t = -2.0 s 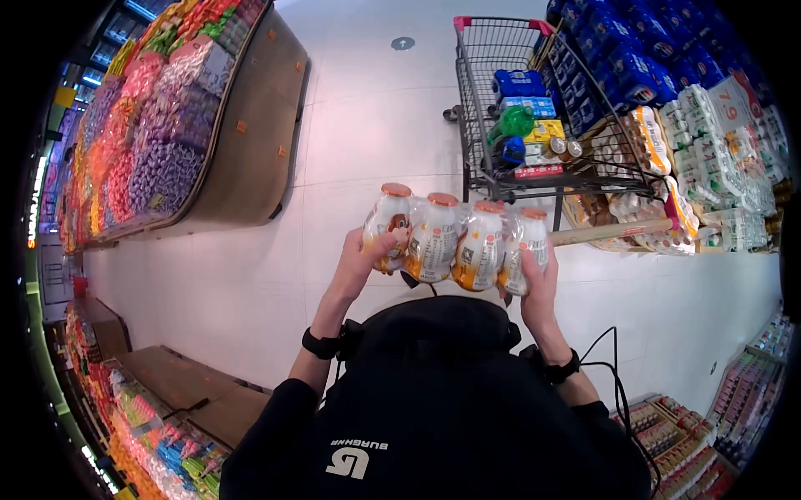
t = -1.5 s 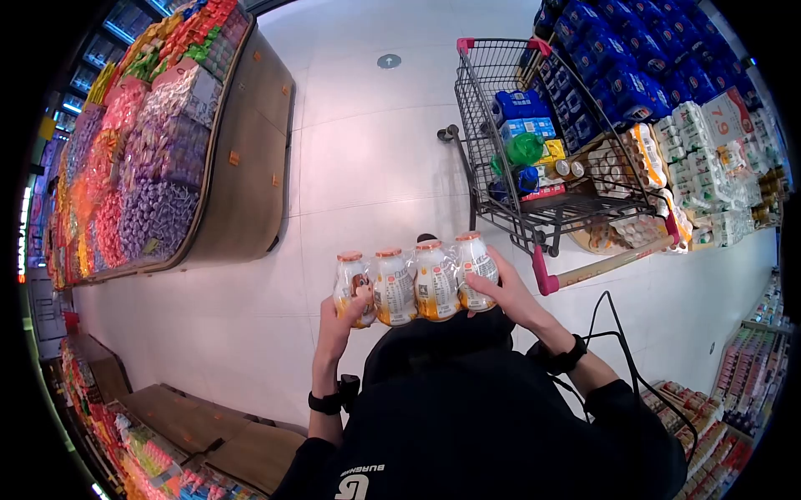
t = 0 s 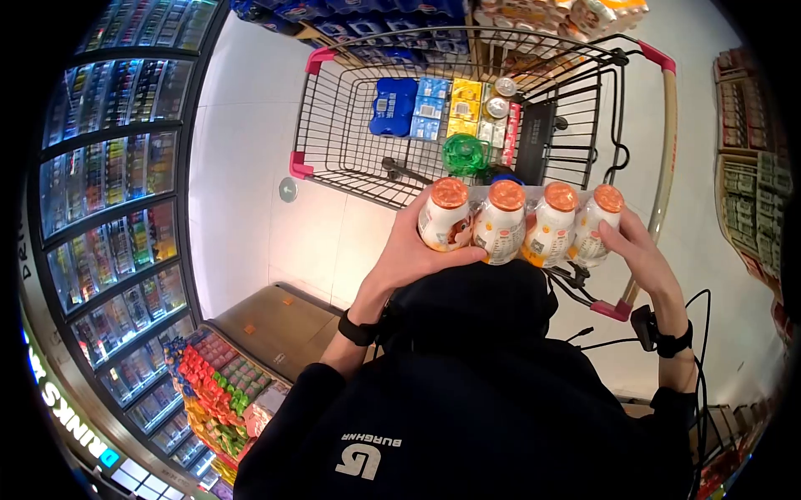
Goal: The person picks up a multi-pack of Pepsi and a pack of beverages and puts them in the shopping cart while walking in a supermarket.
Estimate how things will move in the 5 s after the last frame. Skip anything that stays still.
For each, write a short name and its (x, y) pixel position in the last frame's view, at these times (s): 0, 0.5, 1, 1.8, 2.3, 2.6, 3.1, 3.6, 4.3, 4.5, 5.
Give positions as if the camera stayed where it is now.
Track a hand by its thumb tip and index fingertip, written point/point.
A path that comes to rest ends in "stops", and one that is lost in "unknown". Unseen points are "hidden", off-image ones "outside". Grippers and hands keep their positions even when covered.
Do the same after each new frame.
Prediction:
four-pack of white bottles with orange caps: (524, 224) (525, 262) (389, 175) (388, 151) (406, 180) (416, 180) (419, 186) (429, 193) (431, 187) (432, 190) (425, 176)
left hand: (484, 258)/(465, 194) (499, 251)/(496, 213) (339, 187)/(348, 136) (353, 117)/(356, 123) (382, 147)/(384, 151) (393, 146)/(392, 152) (402, 154)/(395, 153) (420, 166)/(409, 164) (410, 172)/(410, 170) (410, 173)/(411, 173) (399, 171)/(396, 170)
right hand: (594, 224)/(582, 201) (565, 324)/(577, 280) (412, 176)/(424, 170) (411, 137)/(410, 141) (426, 170)/(425, 174) (432, 168)/(430, 172) (437, 172)/(438, 175) (460, 185)/(470, 187) (415, 182)/(424, 178) (407, 181)/(423, 174) (410, 167)/(421, 172)

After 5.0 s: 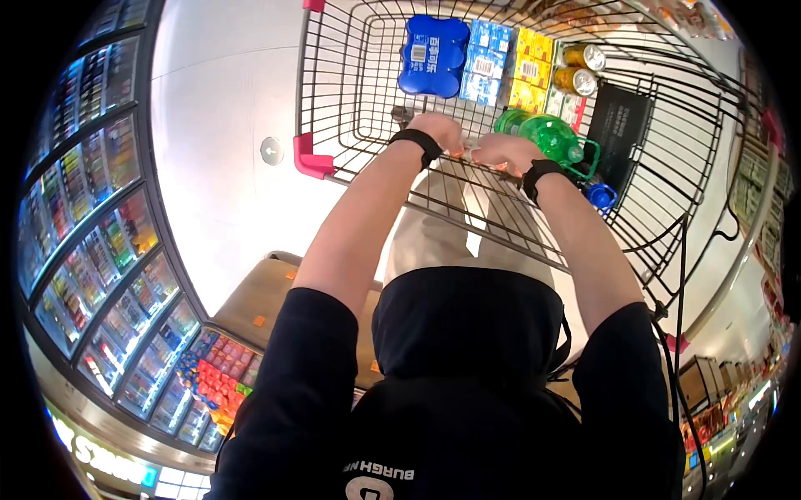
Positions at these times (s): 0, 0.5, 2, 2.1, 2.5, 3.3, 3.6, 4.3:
wire shopping cart with pink corners: (516, 115) (516, 115) (516, 115) (516, 115) (516, 115) (569, 114) (569, 112) (580, 132)
left hand: (454, 153)/(446, 148) (508, 202)/(488, 198) (488, 338)/(489, 321) (479, 343)/(483, 327) (539, 346)/(538, 331) (694, 320)/(691, 302) (692, 325)/(689, 307) (677, 349)/(677, 336)
right hand: (480, 156)/(489, 158) (678, 246)/(654, 222) (715, 299)/(719, 281) (730, 262)/(732, 248) (719, 251)/(720, 244) (710, 286)/(708, 274) (707, 298)/(704, 280) (716, 306)/(718, 294)

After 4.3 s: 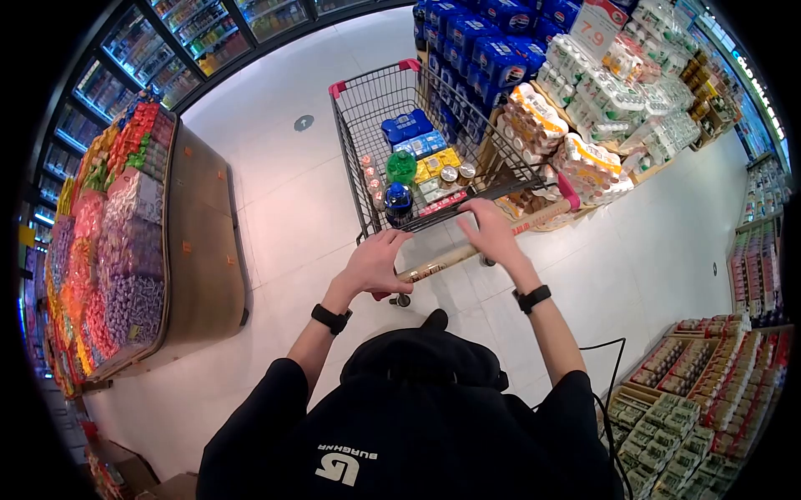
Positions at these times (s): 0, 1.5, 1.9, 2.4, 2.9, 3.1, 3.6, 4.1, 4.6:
wire shopping cart with pink corners: (429, 162) (425, 200) (426, 218) (423, 249) (430, 279) (435, 286) (446, 297) (456, 296) (458, 287)
left hand: (409, 284)/(411, 235) (375, 337)/(364, 288) (355, 354)/(345, 316) (341, 377)/(329, 358) (331, 397)/(322, 381) (330, 400)/(321, 386) (333, 398)/(324, 384) (337, 382)/(331, 364) (335, 348)/(329, 330)
right hand: (461, 221)/(466, 215) (462, 264)/(474, 264) (448, 301)/(461, 301) (429, 358)/(440, 353) (412, 403)/(424, 393) (416, 418)/(426, 406) (421, 425)/(432, 415) (426, 417)/(438, 407) (421, 397)/(429, 391)

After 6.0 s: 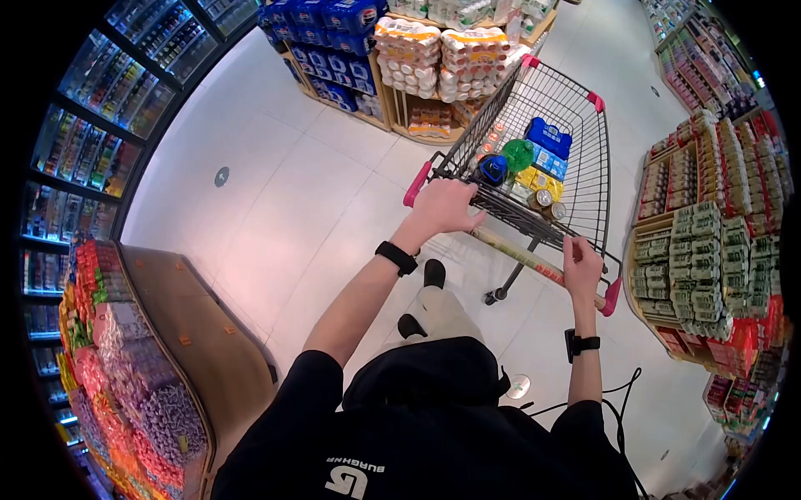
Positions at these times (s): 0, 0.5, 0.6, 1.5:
wire shopping cart with pink corners: (532, 172) (530, 140) (534, 131) (537, 94)
left hand: (481, 215)/(467, 198) (470, 187)/(458, 175) (474, 177)/(462, 166) (503, 111)/(491, 116)
right hand: (567, 238)/(571, 245) (564, 214)/(566, 223) (566, 206)/(568, 215) (583, 145)/(585, 153)

